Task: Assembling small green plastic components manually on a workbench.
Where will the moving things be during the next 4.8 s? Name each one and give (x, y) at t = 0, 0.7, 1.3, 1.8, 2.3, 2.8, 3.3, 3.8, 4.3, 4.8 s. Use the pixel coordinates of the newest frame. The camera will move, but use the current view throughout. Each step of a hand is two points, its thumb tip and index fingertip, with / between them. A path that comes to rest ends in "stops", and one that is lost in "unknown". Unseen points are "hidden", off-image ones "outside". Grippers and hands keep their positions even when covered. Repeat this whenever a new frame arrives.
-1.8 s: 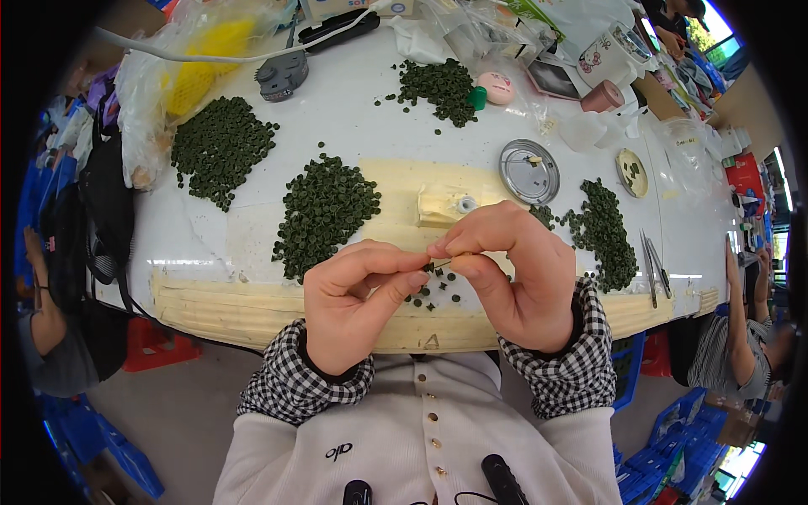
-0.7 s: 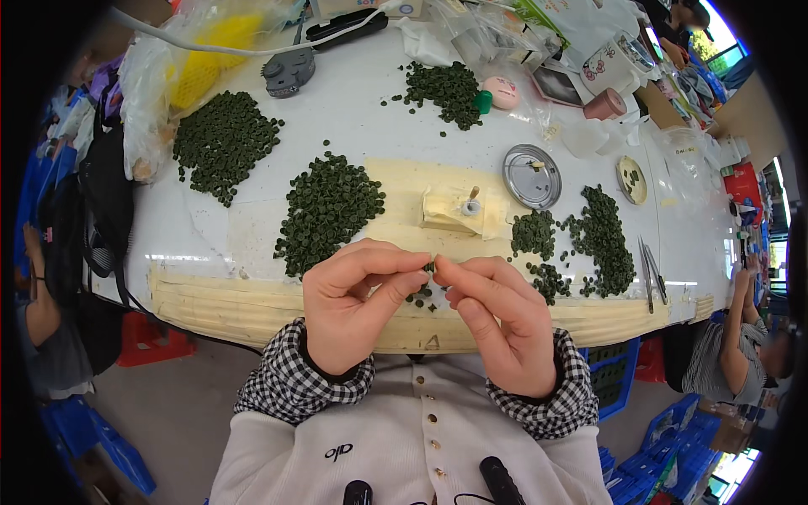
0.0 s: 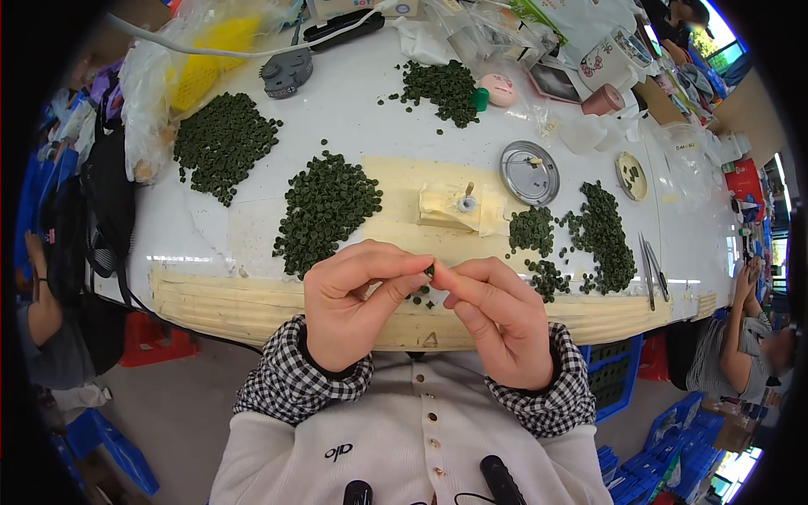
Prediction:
small green plastic disc: hidden hidden hidden hidden hidden hidden hidden (376, 278) (421, 280) (423, 281)
left hand: (415, 281)/(424, 261) (410, 279)/(418, 261) (410, 281)/(419, 265) (410, 284)/(420, 268) (382, 303)/(386, 295) (321, 268)/(321, 258) (327, 259)/(323, 257) (374, 284)/(373, 271) (410, 295)/(420, 269) (409, 297)/(416, 275)

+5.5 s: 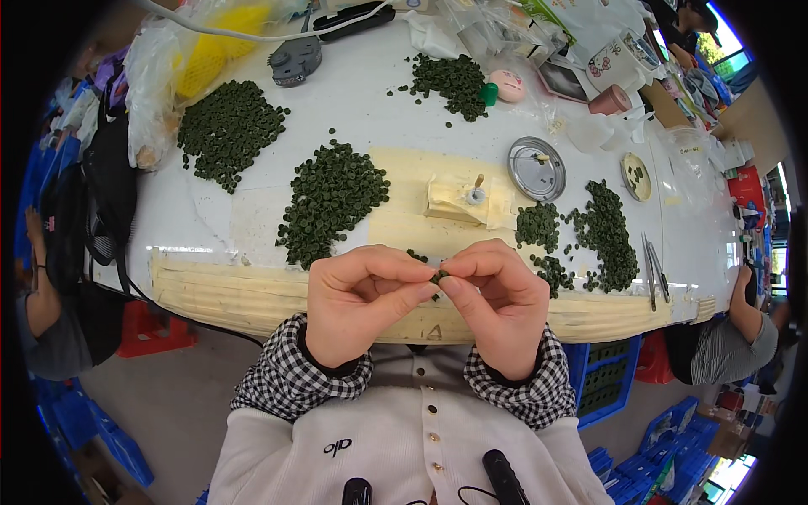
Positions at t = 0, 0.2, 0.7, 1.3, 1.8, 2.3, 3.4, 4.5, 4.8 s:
thin glue needle with tan handle: (478, 182) (478, 182) (478, 182) (478, 182) (478, 182) (478, 182) (478, 182) (485, 233) (465, 250)
right hand: (444, 286)/(446, 269) (445, 287)/(447, 270) (445, 288)/(447, 269) (450, 293)/(443, 270) (448, 301)/(442, 275) (453, 300)/(446, 273) (506, 229)/(512, 194) (496, 222)/(508, 209) (455, 255)/(462, 242)

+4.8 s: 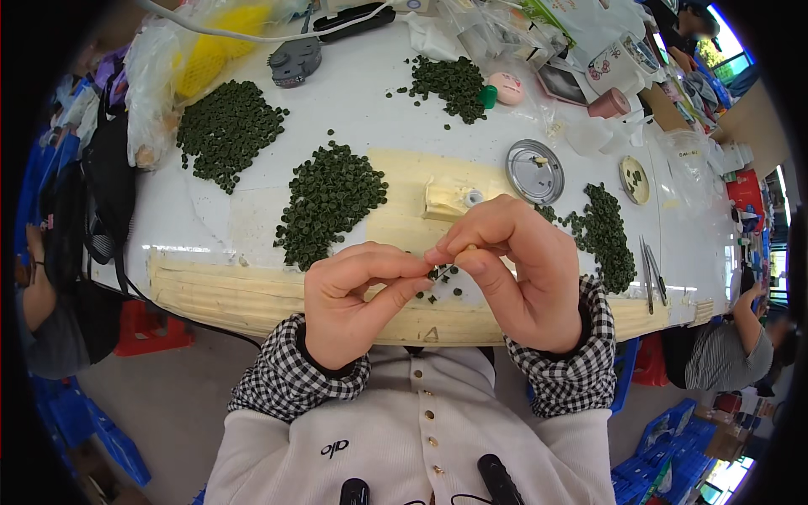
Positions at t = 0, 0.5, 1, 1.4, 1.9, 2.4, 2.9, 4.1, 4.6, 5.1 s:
thin glue needle with tan handle: (462, 252) (456, 255) (483, 183) (480, 203) stops
small green plastic disc: hidden hidden hidden hidden hidden hidden hidden (427, 268) (436, 282) (434, 278)
left hand: (417, 286)/(423, 270) (418, 284)/(424, 268) (408, 289)/(417, 274) (378, 292)/(378, 278) (334, 247)/(335, 234) (344, 257)/(339, 253) (344, 254)/(341, 248) (416, 277)/(426, 256) (421, 291)/(436, 270) (421, 287)/(435, 264)
right hand: (452, 258)/(459, 244) (450, 261)/(458, 252) (492, 183)/(501, 173) (436, 286)/(423, 252) (422, 308)/(404, 275) (525, 285)/(531, 280) (514, 292)/(521, 291) (462, 281)/(458, 256) (459, 279)/(466, 264) (461, 270)/(469, 257)

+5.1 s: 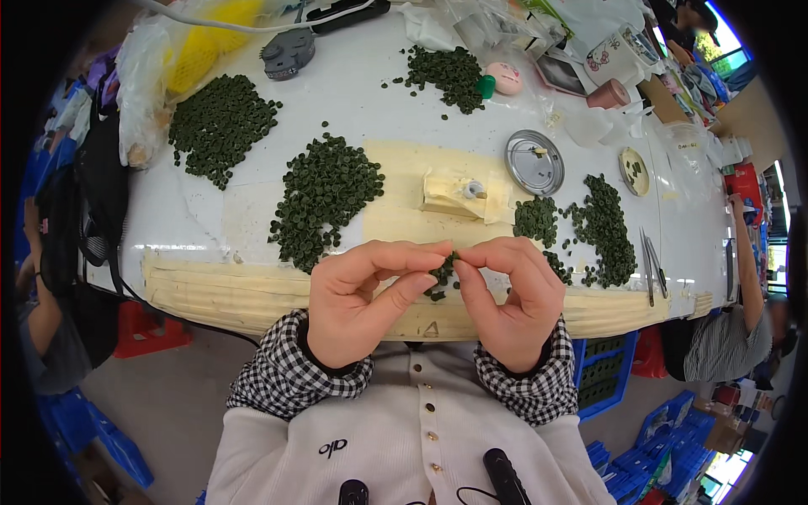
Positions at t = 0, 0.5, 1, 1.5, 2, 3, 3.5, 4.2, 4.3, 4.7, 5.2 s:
thin glue needle with tan handle: (480, 194) (480, 194) (480, 194) (480, 194) (480, 194) (480, 194) (483, 193) (466, 261) (466, 262) (467, 261) (479, 180)
small green plastic cap: (454, 256) (455, 263) (440, 272) (431, 266) stops
right hand: (461, 264)/(470, 251) (458, 269)/(468, 256) (443, 279)/(453, 267) (446, 292)/(437, 265) (444, 291)/(437, 261) (480, 263)/(486, 235) (495, 203)/(503, 184) (469, 263)/(483, 250) (469, 262)/(481, 251) (473, 262)/(482, 249) (487, 185)/(496, 171)

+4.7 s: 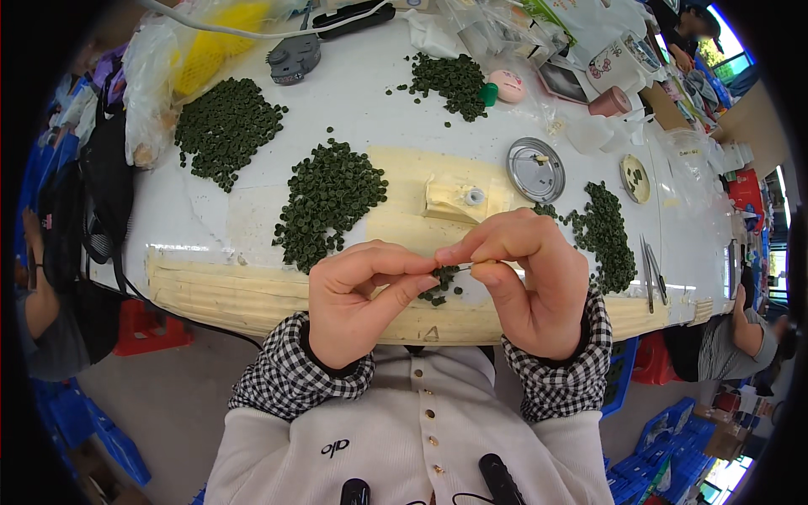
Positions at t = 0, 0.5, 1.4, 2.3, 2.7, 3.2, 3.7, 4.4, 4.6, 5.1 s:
thin glue needle with tan handle: (467, 265) (481, 186) stops
small green plastic disc: hidden hidden hidden (335, 270) (361, 271) (397, 273) (436, 275) (442, 282) (439, 275) (438, 275)
small green plastic cap: hidden hidden hidden hidden hidden hidden (476, 273) (450, 279) (444, 273) (442, 276)
left hand: (422, 286)/(429, 266) (421, 283)/(427, 263) (419, 285)/(427, 268) (323, 259)/(321, 249) (336, 266)/(335, 259) (424, 286)/(431, 269) (427, 283)/(437, 264) (430, 299)/(434, 278) (426, 290)/(430, 272) (426, 288)/(436, 268)
right hand: (473, 266)/(483, 253) (488, 191)/(498, 177) (451, 313)/(445, 272) (529, 275)/(540, 274) (503, 284)/(505, 273) (472, 285)/(469, 263) (479, 283)/(474, 264) (450, 290)/(452, 273) (450, 292)/(448, 269) (451, 301)/(447, 275)

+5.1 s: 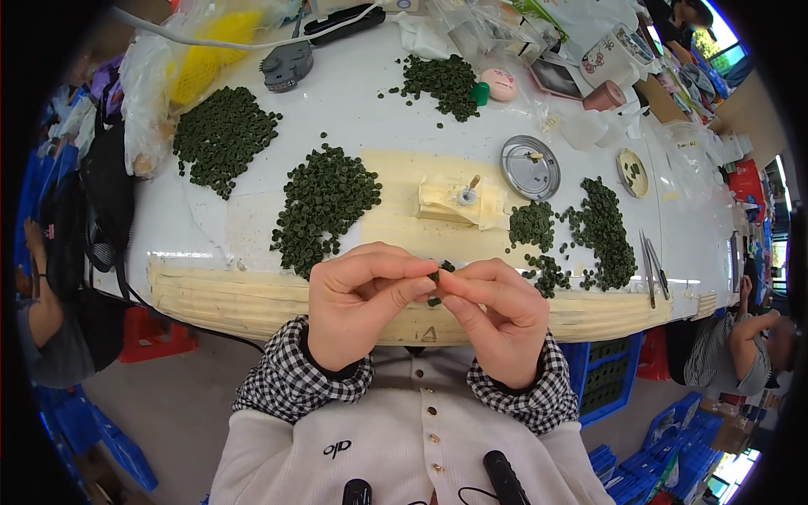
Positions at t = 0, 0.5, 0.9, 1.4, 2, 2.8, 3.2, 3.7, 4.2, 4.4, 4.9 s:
thin glue needle with tan handle: (473, 183) (473, 183) (473, 183) (473, 183) (473, 183) (459, 246) (454, 249) (479, 205) (467, 184) stops
small green plastic disc: (433, 276) (432, 275) (434, 281) (433, 279) (422, 262) (427, 265) (427, 266) (428, 268) (418, 263) (423, 264) hidden
small green plastic cap: (437, 276) (436, 274) (438, 280) (437, 278) (424, 262) (430, 264) (430, 265) (431, 267) (420, 261) (425, 264) hidden
left hand: (421, 289)/(430, 269) (418, 286)/(424, 266) (420, 291)/(430, 272) (421, 291)/(426, 272) (410, 275)/(415, 255) (414, 278)/(419, 258) unknown
right hand: (446, 302)/(441, 276) (446, 301)/(441, 275) (446, 306)/(438, 279) (451, 300)/(442, 275) (495, 214)/(501, 187) (458, 251)/(467, 240) (443, 253)/(463, 242) (487, 197)/(504, 192) (487, 236)/(489, 210) (451, 295)/(441, 261) (511, 287)/(515, 263)

